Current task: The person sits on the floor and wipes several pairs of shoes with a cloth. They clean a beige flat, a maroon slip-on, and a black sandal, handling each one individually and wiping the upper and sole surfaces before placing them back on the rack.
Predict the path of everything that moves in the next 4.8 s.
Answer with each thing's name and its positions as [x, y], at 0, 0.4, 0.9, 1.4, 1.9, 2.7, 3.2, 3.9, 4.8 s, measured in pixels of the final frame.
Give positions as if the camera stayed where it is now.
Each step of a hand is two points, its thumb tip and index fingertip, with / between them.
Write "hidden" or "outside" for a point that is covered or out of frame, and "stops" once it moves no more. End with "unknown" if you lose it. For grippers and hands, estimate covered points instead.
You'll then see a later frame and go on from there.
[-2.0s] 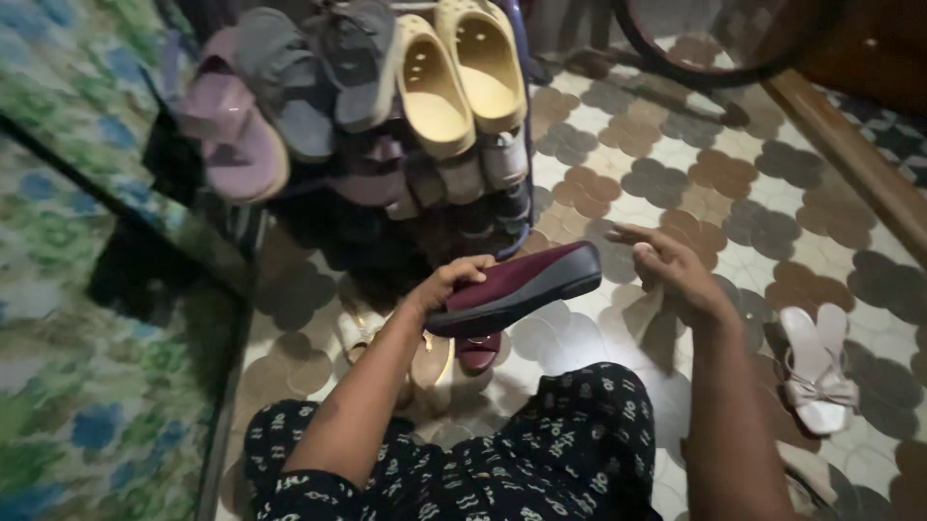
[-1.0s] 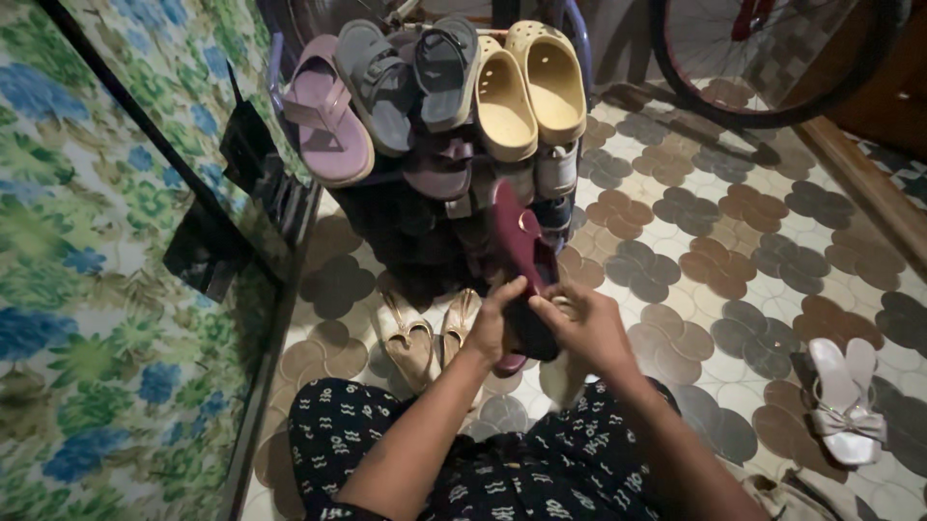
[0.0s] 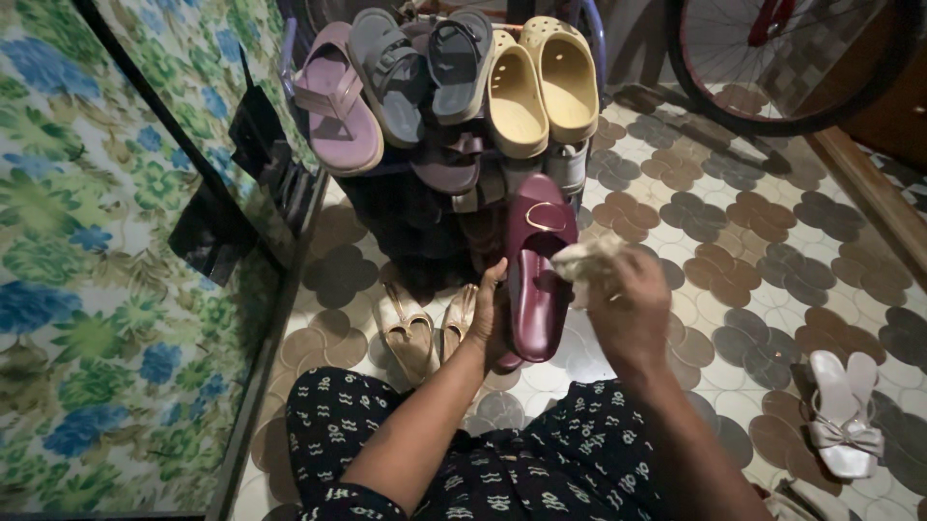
maroon slip-on shoe with gold ring: [539, 268] [530, 248] [577, 273] [568, 257] [531, 225] [540, 235] [543, 209] [558, 275] [540, 250]
cream wiping cloth: [587, 263] [544, 289] [603, 213] [569, 263] [544, 288] [549, 281] [543, 271] [598, 182] [512, 265]
left hand: [500, 260]/[545, 265] [497, 260]/[554, 272] [542, 296]/[561, 284] [537, 267]/[566, 257] [496, 236]/[539, 246] [510, 263]/[531, 250] [543, 254]/[533, 215] [572, 285]/[541, 227] [539, 290]/[528, 254]
right hand: [590, 269]/[593, 250] [497, 373]/[531, 300] [520, 288]/[557, 293] [512, 319]/[549, 268] [495, 367]/[529, 295] [521, 293]/[533, 253] [538, 316]/[529, 282] [604, 183]/[602, 158] [521, 264]/[509, 253]

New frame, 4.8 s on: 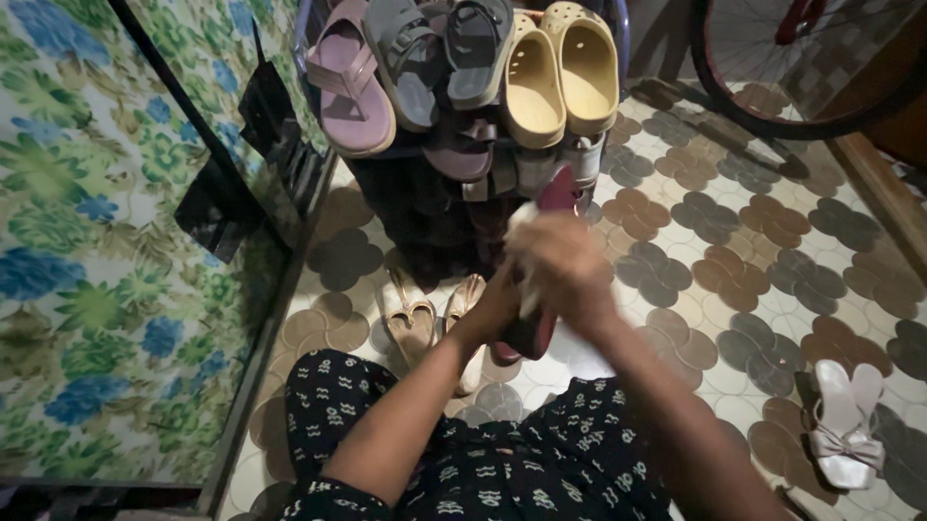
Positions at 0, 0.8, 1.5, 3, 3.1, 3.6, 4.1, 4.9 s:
maroon slip-on shoe with gold ring: [550, 239] [540, 260] [487, 198] [519, 250] [519, 248] [489, 233] [487, 253] [464, 217]
cream wiping cloth: [523, 253] [594, 166] [514, 291] [561, 194] [549, 222] [557, 244] [566, 269] [500, 278]
left hand: [548, 280]/[538, 243] [512, 274]/[542, 243] [454, 197]/[512, 197] [503, 258]/[524, 227] [500, 262]/[524, 228] [455, 249]/[490, 228] [450, 271]/[497, 244] [460, 236]/[454, 191]
right hand: [532, 252]/[521, 240] [583, 196]/[570, 184] [532, 294]/[517, 270] [571, 207]/[570, 195] [568, 206]/[558, 190] [603, 200]/[586, 188] [513, 228]/[519, 196] [475, 322]/[462, 317]

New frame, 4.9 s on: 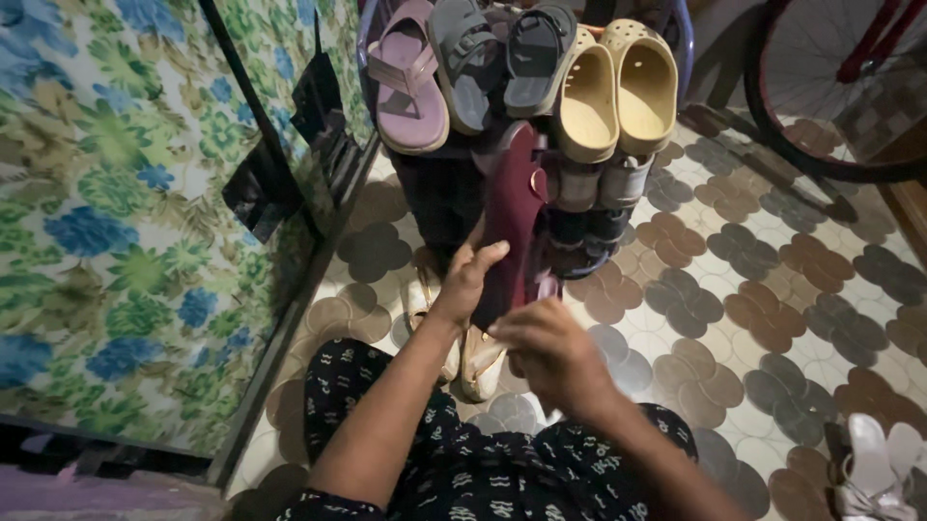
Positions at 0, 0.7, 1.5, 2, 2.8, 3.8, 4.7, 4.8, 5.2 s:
maroon slip-on shoe with gold ring: [510, 224] [507, 204] [559, 230] [571, 193] [645, 201] [570, 203] [562, 239] [544, 226] [544, 224]
cream wiping cloth: [544, 290] [494, 290] [549, 307] [582, 317] [574, 327] [559, 269] [687, 232] [622, 259] [661, 252]
left hand: [505, 242]/[503, 197] [478, 238]/[507, 240] [541, 247]/[550, 204] [515, 192]/[530, 174] [596, 257]/[575, 202] [534, 226]/[548, 221] [552, 269]/[558, 239] [550, 264]/[548, 227] [514, 227]/[555, 219]
right hand: [512, 330]/[500, 323] [514, 302]/[497, 271] [565, 250]/[568, 215] [575, 309]/[579, 276] [571, 324]/[571, 291] [576, 303]/[559, 253] [706, 218]/[702, 190] [647, 262]/[650, 219] [665, 252]/[672, 224]

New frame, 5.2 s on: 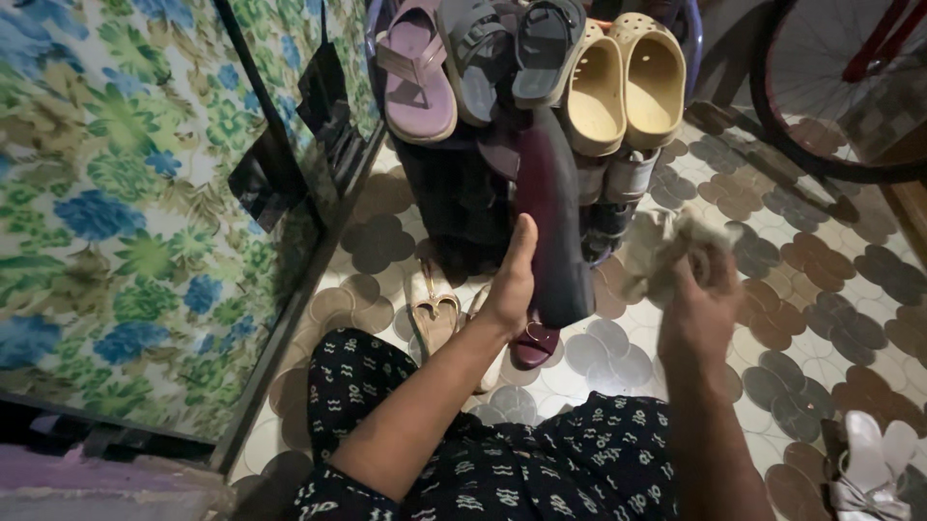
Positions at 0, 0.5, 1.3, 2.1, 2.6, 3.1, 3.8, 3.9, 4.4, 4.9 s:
maroon slip-on shoe with gold ring: [552, 220] [554, 239] [536, 230] [563, 258] [556, 259] [567, 258] [542, 252] [541, 260] [537, 283] [524, 273]
cream wiping cloth: [669, 249] [547, 330] [536, 277] [586, 320] [567, 311] [570, 310] [549, 272] [548, 267] [573, 242] [567, 249]
left hand: [522, 222]/[562, 216] [545, 254]/[541, 227] [527, 246]/[542, 245] [535, 260]/[548, 240] [536, 248]/[548, 247] [555, 256]/[566, 260] [547, 246]/[556, 251] [543, 242]/[556, 251] [525, 250]/[546, 262] [506, 245]/[528, 237]
right hand: [673, 250]/[681, 222] [555, 343]/[541, 326] [554, 302]/[528, 285] [594, 320]/[596, 298] [568, 320]/[576, 291] [564, 310]/[575, 289] [561, 268]/[560, 238] [566, 266]/[562, 235] [587, 220]/[558, 196] [575, 247]/[578, 218]

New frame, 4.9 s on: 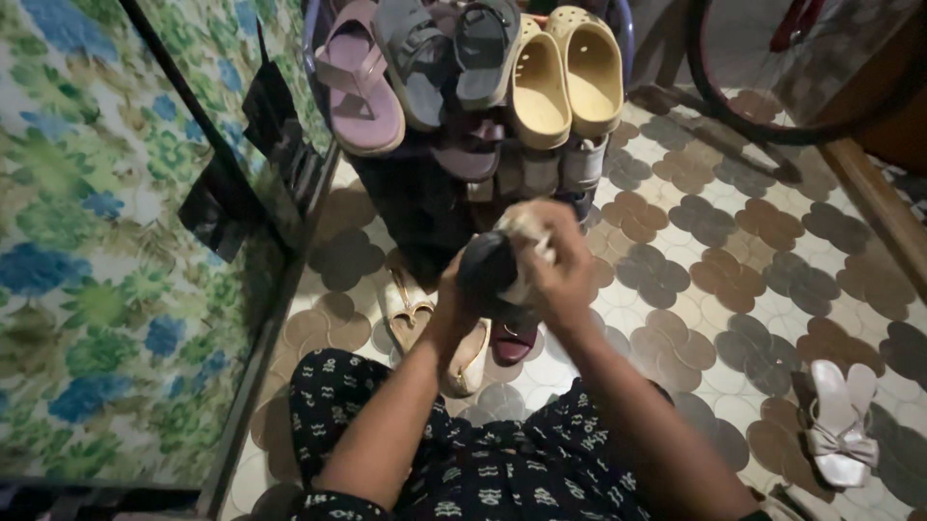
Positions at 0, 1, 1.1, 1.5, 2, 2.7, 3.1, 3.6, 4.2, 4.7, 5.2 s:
maroon slip-on shoe with gold ring: [490, 272] [475, 258] [471, 255] [500, 240] [499, 243] [508, 250] [510, 251] [540, 264] [547, 281] [571, 243] [589, 268]
cream wiping cloth: [523, 243] [527, 282] [532, 296] [577, 298] [541, 309] [544, 284] [543, 288] [562, 272] [585, 274] [575, 262] [612, 269]
left hand: [469, 247]/[490, 237] [450, 237]/[480, 225] [439, 235]/[472, 227] [456, 215]/[474, 227] [486, 236]/[494, 240] [509, 246]/[527, 248] [510, 251]/[527, 256] [564, 301]/[550, 258] [529, 279]/[543, 287] [542, 265]/[570, 277] [564, 293]/[580, 289]
right hand: [531, 241]/[529, 212] [544, 284]/[518, 255] [554, 299]/[526, 272] [584, 300]/[576, 280] [516, 320]/[539, 271] [534, 285]/[542, 245] [525, 286]/[539, 242] [566, 261]/[566, 215] [576, 251]/[585, 208] [549, 281]/[558, 263] [569, 245]/[569, 255]

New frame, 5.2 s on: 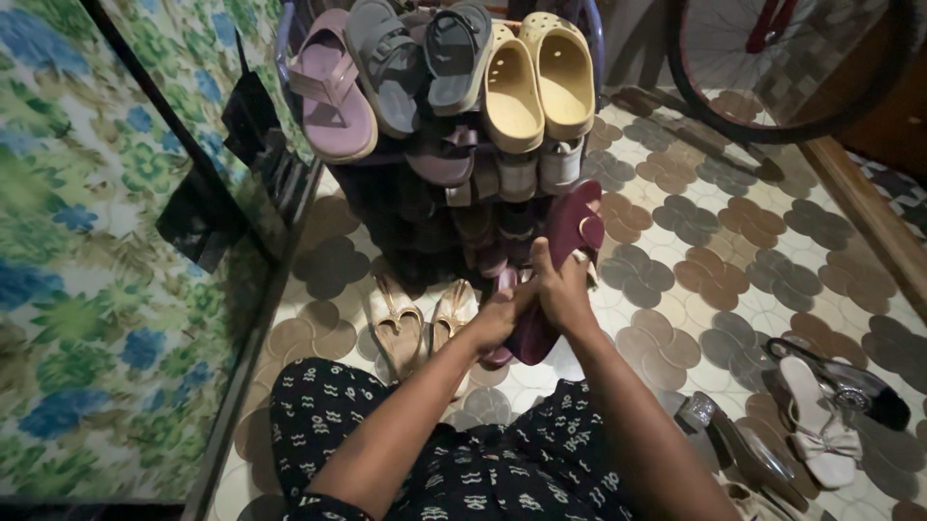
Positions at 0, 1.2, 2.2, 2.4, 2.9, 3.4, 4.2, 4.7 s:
maroon slip-on shoe with gold ring: [562, 263] [493, 261] [495, 259] [499, 245] [502, 239] [508, 226] [587, 17] [571, 30]
cream wiping cloth: [584, 263] [562, 244] [571, 205] [505, 248] [521, 255] [562, 362] [610, 161] [589, 148]
left hand: [537, 289]/[554, 284] [457, 270]/[491, 273] [462, 270]/[492, 274] [472, 265]/[504, 264] [473, 257]/[507, 264] [462, 267]/[495, 243] [539, 157]/[533, 111] [528, 172]/[525, 130]
right hand: [539, 241]/[542, 251] [576, 241]/[562, 214] [572, 222]/[571, 196] [509, 261]/[501, 242] [506, 294]/[492, 273] [551, 308]/[546, 306] [606, 76]/[594, 98] [582, 81]/[583, 115]

